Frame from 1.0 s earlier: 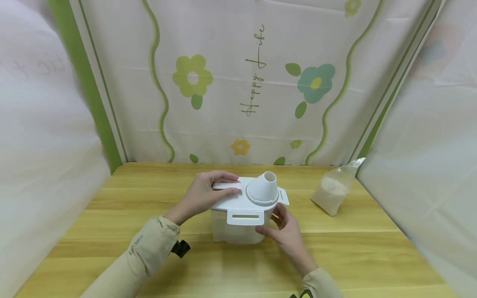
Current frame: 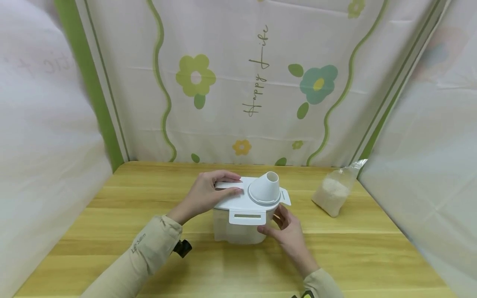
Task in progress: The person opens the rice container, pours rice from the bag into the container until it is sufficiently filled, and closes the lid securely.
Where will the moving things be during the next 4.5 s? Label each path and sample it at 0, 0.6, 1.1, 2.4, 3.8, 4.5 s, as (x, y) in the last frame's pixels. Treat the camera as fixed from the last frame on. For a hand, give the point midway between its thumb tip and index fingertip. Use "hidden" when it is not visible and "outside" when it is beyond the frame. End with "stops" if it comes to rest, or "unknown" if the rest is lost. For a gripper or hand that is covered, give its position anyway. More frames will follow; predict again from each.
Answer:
white container lid with spout: (249, 196) (249, 197) (249, 196) (231, 177) (180, 172) (154, 186)
left hand: (241, 187) (241, 187) (241, 187) (220, 171) (168, 170) (140, 184)

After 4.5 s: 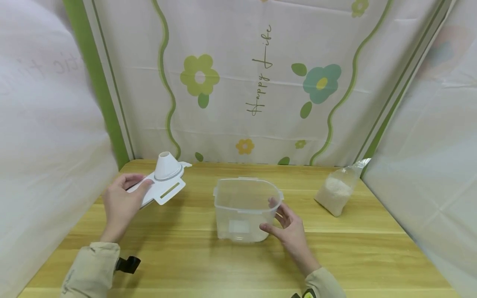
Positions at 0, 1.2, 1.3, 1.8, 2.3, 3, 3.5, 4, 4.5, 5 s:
white container lid with spout: (158, 183) (150, 198) (150, 200) (152, 203) (154, 201) (146, 206) stops
left hand: (145, 181) (137, 198) (137, 199) (141, 202) (146, 197) (186, 185) (215, 201) (221, 206) stops

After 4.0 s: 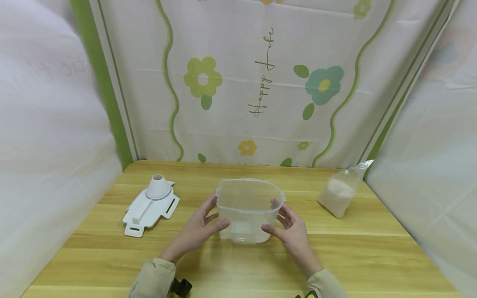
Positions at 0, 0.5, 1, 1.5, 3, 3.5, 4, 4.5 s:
right hand: (269, 215) (269, 215) (269, 216) (269, 216) (307, 203) (349, 196) (358, 198) (355, 194)

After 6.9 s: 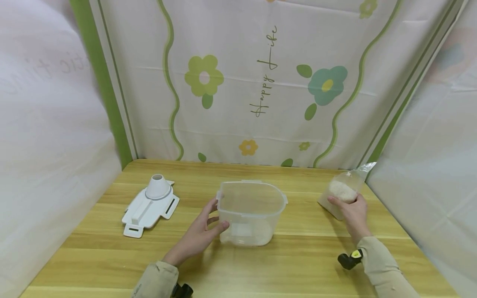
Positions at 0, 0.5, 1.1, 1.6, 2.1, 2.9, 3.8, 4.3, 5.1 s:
clear plastic bag of rice: (342, 193) (342, 193) (343, 193) (342, 194) (342, 193) (342, 193) (342, 194) (340, 193) (331, 188)
right hand: (341, 195) (341, 195) (341, 195) (340, 195) (340, 196) (340, 195) (339, 197) (337, 197) (328, 194)

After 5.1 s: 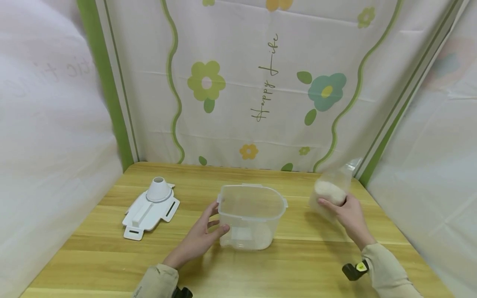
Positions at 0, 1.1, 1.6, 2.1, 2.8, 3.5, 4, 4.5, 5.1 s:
clear plastic bag of rice: (331, 192) (314, 189) (307, 191) (303, 189) (295, 183) (286, 183) (280, 183) (277, 184) (275, 186)
right hand: (328, 199) (310, 198) (306, 200) (302, 199) (295, 195) (291, 195) (285, 192) (283, 192) (281, 193)

